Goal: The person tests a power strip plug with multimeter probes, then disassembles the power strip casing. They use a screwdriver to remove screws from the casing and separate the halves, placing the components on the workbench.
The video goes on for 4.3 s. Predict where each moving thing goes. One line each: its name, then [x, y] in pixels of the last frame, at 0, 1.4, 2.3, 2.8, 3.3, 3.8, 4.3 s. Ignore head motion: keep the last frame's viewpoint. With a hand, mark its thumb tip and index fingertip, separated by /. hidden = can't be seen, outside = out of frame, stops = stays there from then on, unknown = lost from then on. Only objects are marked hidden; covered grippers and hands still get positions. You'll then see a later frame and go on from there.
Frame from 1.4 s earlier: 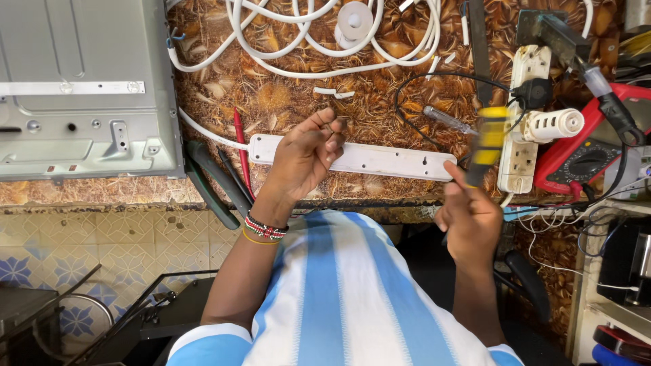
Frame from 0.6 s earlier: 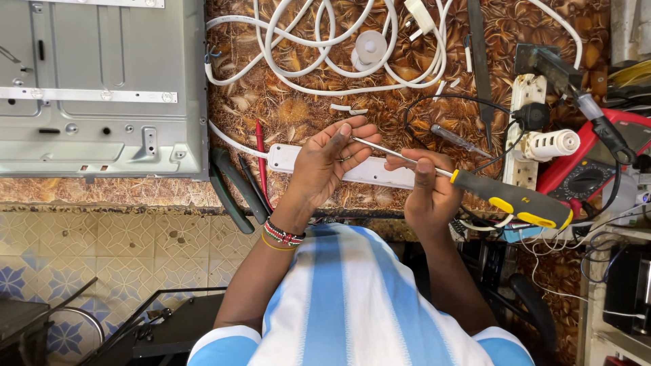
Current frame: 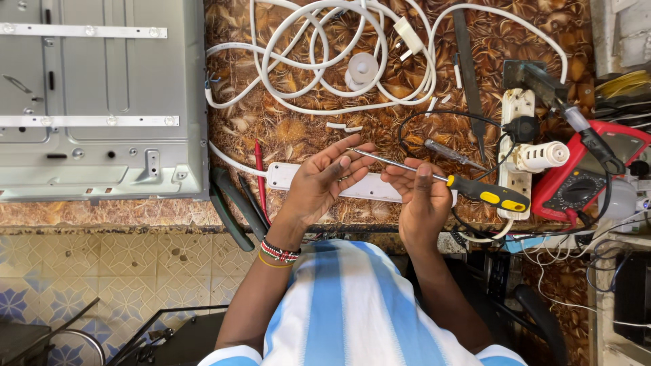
yellow and grey screwdriver: [466, 187] [555, 201] [539, 203] [525, 210] [521, 202] [536, 206] [532, 214]
left hand: [350, 159]/[360, 136] [347, 176]/[367, 158] [343, 172]/[361, 155] [340, 160]/[347, 145] [345, 150]/[359, 142] [344, 157]/[354, 149] [339, 148]/[352, 154]
right hand: [428, 170]/[409, 162] [485, 176]/[496, 192] [482, 185]/[470, 180] [479, 194]/[469, 182] [481, 194]/[467, 186] [475, 193]/[469, 182] [472, 197]/[462, 187]

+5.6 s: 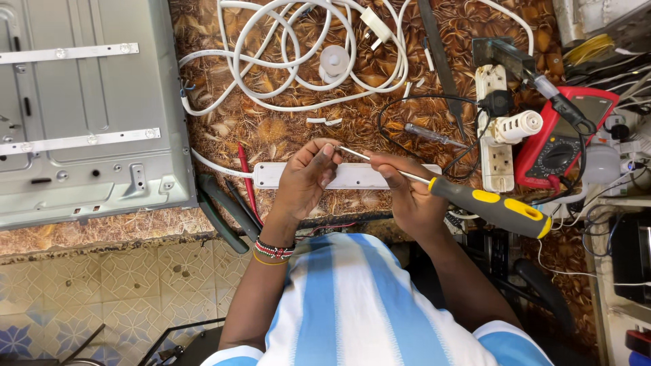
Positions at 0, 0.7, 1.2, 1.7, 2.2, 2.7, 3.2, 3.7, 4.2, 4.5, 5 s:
yellow and grey screwdriver: [458, 195] [492, 169] [435, 169] [413, 174] [408, 165] [403, 187] [404, 174] [402, 174] [403, 182] [457, 175] [422, 199]
left hand: [329, 147]/[339, 143] [327, 147]/[343, 137] [326, 151]/[340, 135] [322, 145]/[341, 139] [313, 141]/[334, 155] [317, 143]/[333, 160] [312, 142]/[338, 154] [309, 139]/[326, 168] [312, 146]/[311, 161] [319, 144]/[335, 162] [303, 134]/[332, 144]
right hand: [388, 166]/[375, 158] [409, 164]/[396, 159] [381, 173]/[372, 172] [357, 175]/[370, 174] [361, 177]/[349, 169] [373, 194]/[353, 187] [367, 190]/[359, 185] [358, 185]/[358, 180] [368, 190]/[353, 183] [374, 181]/[366, 172] [351, 169]/[341, 160]

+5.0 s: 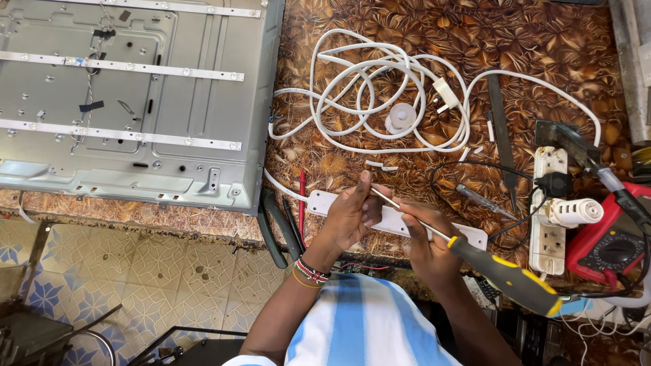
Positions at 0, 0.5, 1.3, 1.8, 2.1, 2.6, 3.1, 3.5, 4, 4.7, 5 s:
yellow and grey screwdriver: [474, 258] [469, 258] [551, 253] [536, 237] [508, 224] [515, 208] [497, 215] [509, 210] [492, 228] [499, 221] [486, 233]
left hand: [366, 174]/[391, 188] [366, 174]/[391, 184] [374, 197]/[397, 181] [373, 181]/[389, 191] [370, 177]/[381, 200] [371, 178]/[380, 201] [377, 183]/[393, 198] [378, 182]/[397, 192] [373, 182]/[394, 194] [378, 186]/[399, 192] [385, 192]/[399, 194]
right hand: [409, 215]/[402, 205] [406, 215]/[400, 205] [473, 211]/[466, 205] [473, 223]/[465, 219] [457, 218]/[454, 219] [460, 214]/[442, 202] [443, 216]/[450, 217] [443, 215]/[439, 213] [440, 222]/[430, 213] [447, 222]/[444, 217] [452, 227]/[434, 218]

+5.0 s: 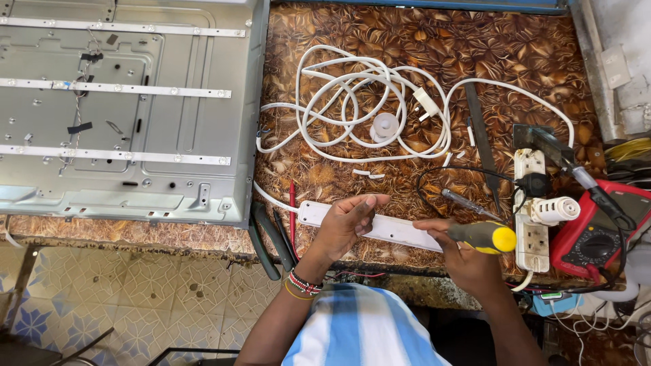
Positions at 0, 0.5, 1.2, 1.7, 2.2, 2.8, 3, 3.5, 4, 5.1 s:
yellow and grey screwdriver: [469, 234] [481, 240] [487, 252] [489, 252] [490, 250] [489, 242] [483, 238] [577, 259] [560, 272] [570, 285]
right hand: [437, 230]/[420, 222] [441, 235]/[426, 227] [418, 222]/[409, 214] [419, 224]/[410, 215] [417, 223]/[408, 214] [417, 220]/[408, 212] [415, 218]/[407, 211] [485, 231]/[478, 224] [487, 248]/[478, 245] [497, 255]/[487, 249]

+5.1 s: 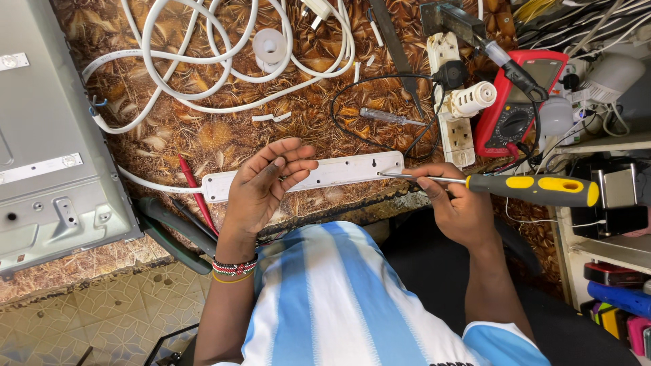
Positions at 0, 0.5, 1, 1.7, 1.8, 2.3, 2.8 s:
yellow and grey screwdriver: [493, 185] [445, 178] [439, 171] [447, 181] [441, 177] [442, 168] [438, 168]
left hand: [283, 162]/[298, 141] [283, 164]/[296, 137] [266, 153]/[285, 149] [272, 157]/[279, 154] [272, 156]/[280, 156] [268, 153]/[276, 164] [267, 154]/[275, 165]
right hand: [422, 174]/[412, 169] [400, 170]/[392, 177] [391, 170]/[375, 168] [394, 180]/[375, 174] [391, 180]/[377, 175] [389, 179]/[381, 175] [387, 176]/[381, 174]

